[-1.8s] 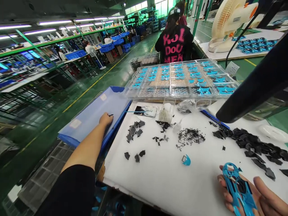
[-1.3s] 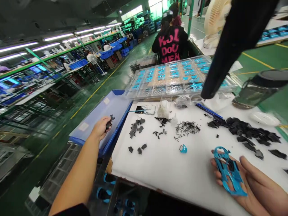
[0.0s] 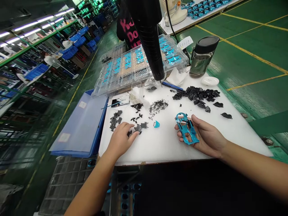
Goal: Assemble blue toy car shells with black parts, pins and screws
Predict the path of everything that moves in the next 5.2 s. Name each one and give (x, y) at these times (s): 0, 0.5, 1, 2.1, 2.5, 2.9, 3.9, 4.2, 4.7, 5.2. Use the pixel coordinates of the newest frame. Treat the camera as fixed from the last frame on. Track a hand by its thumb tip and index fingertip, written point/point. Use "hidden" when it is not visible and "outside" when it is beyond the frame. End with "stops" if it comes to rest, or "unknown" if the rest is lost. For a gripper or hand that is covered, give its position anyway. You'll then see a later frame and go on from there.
blue toy car shell: (187, 129) (187, 129) (187, 129) (182, 124) (180, 124) (180, 124) (179, 125) (179, 125) (181, 132) (179, 129)
bunch of black plastic panels: (137, 129) (139, 129) hidden (131, 132) stops
black plastic roof panel: hidden (137, 130) (136, 129) (181, 122) (181, 123) (180, 123) (179, 124) (179, 124) (181, 132) (179, 129)
left hand: (137, 132)/(135, 126) (140, 131)/(136, 128) (136, 131)/(135, 132) (177, 133)/(183, 127) (178, 129)/(180, 130) (177, 130)/(179, 131) (177, 132)/(179, 134) (180, 135)/(182, 133) (172, 121)/(177, 116) (167, 122)/(171, 114)
right hand: (189, 116)/(180, 121) (189, 115)/(180, 124) (189, 116)/(180, 122) (187, 116)/(180, 114) (185, 118)/(177, 114) (184, 117)/(176, 114) (183, 118)/(176, 114) (182, 118)/(175, 114) (183, 120)/(171, 124) (180, 132)/(173, 128)

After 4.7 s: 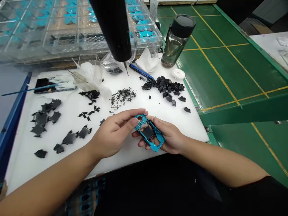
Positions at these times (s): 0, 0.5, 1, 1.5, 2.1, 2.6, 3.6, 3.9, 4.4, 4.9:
left hand: (139, 119)/(145, 111) (132, 120)/(138, 109) (134, 123)/(141, 111) (134, 124)/(140, 111) (137, 131)/(145, 113) (138, 134)/(146, 115) (137, 141)/(147, 118) (137, 136)/(146, 116) (136, 134)/(145, 114) (134, 125)/(144, 110)
right hand: (152, 116)/(137, 121) (147, 132)/(139, 127) (147, 132)/(140, 130) (147, 133)/(143, 130) (149, 136)/(144, 131) (148, 132)/(145, 135) (146, 136)/(145, 138) (145, 133)/(146, 136) (149, 135)/(145, 140) (151, 137)/(141, 132)

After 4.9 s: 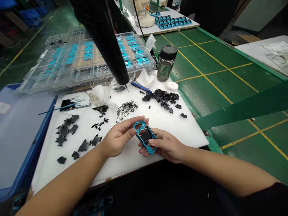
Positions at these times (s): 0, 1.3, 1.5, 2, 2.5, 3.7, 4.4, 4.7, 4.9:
blue toy car shell: (145, 137) (150, 132) (151, 132) (149, 134) (149, 135) (146, 139) (152, 145) (153, 147) (158, 147)
black plastic roof panel: (146, 137) (150, 133) (151, 133) (149, 134) (149, 135) (146, 137) (152, 145) (153, 147) (158, 147)
small curved black plastic piece: (76, 155) (76, 155) (76, 155) (76, 155) (81, 147) (144, 125) (148, 131) (148, 133) (153, 133)
left hand: (135, 130)/(143, 118) (20, 101)/(59, 100) (40, 116)/(54, 118) (65, 156)/(66, 150) (66, 147)/(80, 140) (140, 126)/(144, 122) (140, 130)/(147, 127) (142, 133)/(149, 131) (111, 116)/(118, 119)
right hand: (149, 139)/(142, 137) (151, 126)/(143, 127) (151, 127)/(143, 127) (151, 130)/(143, 128) (150, 129)/(142, 131) (149, 128)/(139, 133) (146, 130)/(142, 131) (147, 132)/(145, 135) (148, 131)/(145, 132)

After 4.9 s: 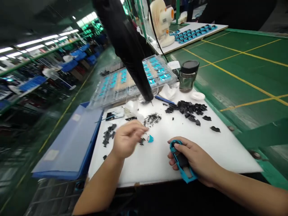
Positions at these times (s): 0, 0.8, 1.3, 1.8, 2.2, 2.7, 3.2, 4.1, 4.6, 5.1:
blue toy car shell: (182, 161) (177, 156) stops
black plastic roof panel: (182, 160) (177, 155) (175, 156) (174, 157) (173, 157) (173, 157) (173, 157) (174, 157) stops
small curved black plastic piece: (176, 145) (172, 142) stops
white glue bottle: (140, 118) (136, 117) (142, 129) (147, 144) (154, 147) (154, 149) (154, 150) (149, 152) stops
left hand: (140, 127)/(145, 129) (138, 117)/(134, 117) (144, 131)/(142, 123) (154, 152)/(151, 137) (161, 154)/(163, 139) (162, 156)/(165, 141) (162, 157)/(165, 140) unknown

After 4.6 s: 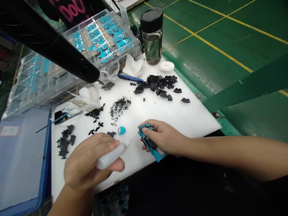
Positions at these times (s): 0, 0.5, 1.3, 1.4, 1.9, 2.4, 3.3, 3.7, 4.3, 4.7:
white glue bottle: (112, 156) (114, 154) (114, 153) (112, 154) (56, 139) (74, 110) (93, 96) stops
thin metal pin tool: hidden hidden hidden hidden hidden hidden (63, 102) (69, 98) (81, 127) (131, 130)
left hand: (126, 162)/(122, 145) (127, 158)/(127, 144) (126, 157)/(127, 140) (125, 160)/(122, 140) (27, 153)/(53, 133) (70, 112)/(64, 105) (72, 106)/(64, 106) (60, 96)/(62, 98) (60, 135)/(69, 130) (120, 130)/(120, 128)

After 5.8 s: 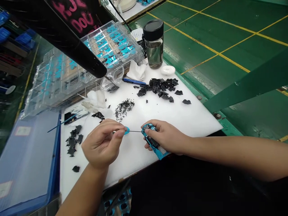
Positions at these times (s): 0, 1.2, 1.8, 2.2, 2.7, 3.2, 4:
thin metal pin tool: (132, 131) (131, 131) (132, 131) (131, 132) (128, 133) (10, 130) hidden
left hand: (124, 128)/(125, 128) (123, 129)/(123, 129) (125, 130)/(125, 130) (125, 131)/(124, 131) (120, 131)/(121, 131) outside (62, 102)/(57, 96)

